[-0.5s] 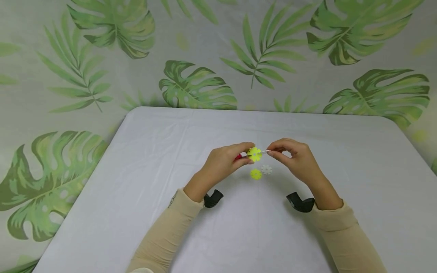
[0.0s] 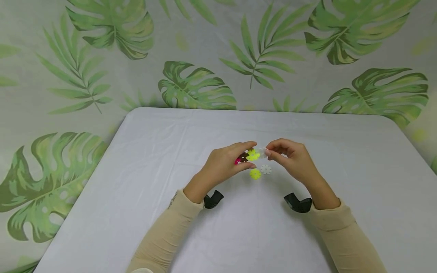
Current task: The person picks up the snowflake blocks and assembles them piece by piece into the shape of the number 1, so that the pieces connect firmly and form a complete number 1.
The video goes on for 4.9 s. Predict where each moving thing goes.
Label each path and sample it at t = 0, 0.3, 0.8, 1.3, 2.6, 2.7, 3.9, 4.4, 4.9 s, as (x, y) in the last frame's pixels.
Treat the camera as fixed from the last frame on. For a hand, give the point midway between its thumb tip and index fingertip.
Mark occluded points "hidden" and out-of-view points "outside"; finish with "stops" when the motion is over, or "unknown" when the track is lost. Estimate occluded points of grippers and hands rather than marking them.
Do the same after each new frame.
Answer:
white snowflake block: (262, 152) (260, 154) (256, 156) (254, 154) stops
white snowflake block: (266, 169) (266, 169) (266, 169) (266, 169) (270, 157) (272, 154) (263, 153) stops

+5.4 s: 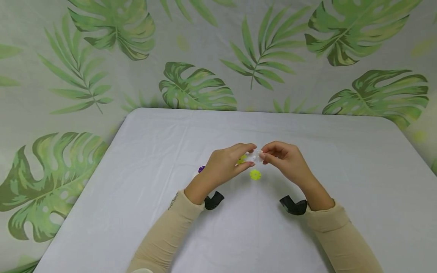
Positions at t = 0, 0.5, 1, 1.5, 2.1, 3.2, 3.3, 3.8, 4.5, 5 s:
multicolored snowflake block chain: (241, 159) (241, 160) (239, 159) (239, 158) (239, 158) (240, 158) (240, 158) (240, 158) (244, 170) (254, 174)
white snowflake block: (250, 158) (248, 158) (245, 157) (245, 156) (245, 156) (246, 157) (246, 157) (246, 157) (256, 155) (262, 151)
white snowflake block: (258, 155) (255, 158) (254, 155) (253, 155) (253, 155) (254, 156) (254, 156) (254, 155) (262, 148) (265, 143)
yellow snowflake block: (255, 175) (255, 175) (255, 175) (255, 175) (257, 167) (265, 155) (265, 155) (265, 155) (270, 141) (268, 135)
right hand: (264, 155) (261, 155) (268, 149) (259, 170) (261, 165) (270, 157) (269, 157) (268, 156) (272, 142) (271, 134)

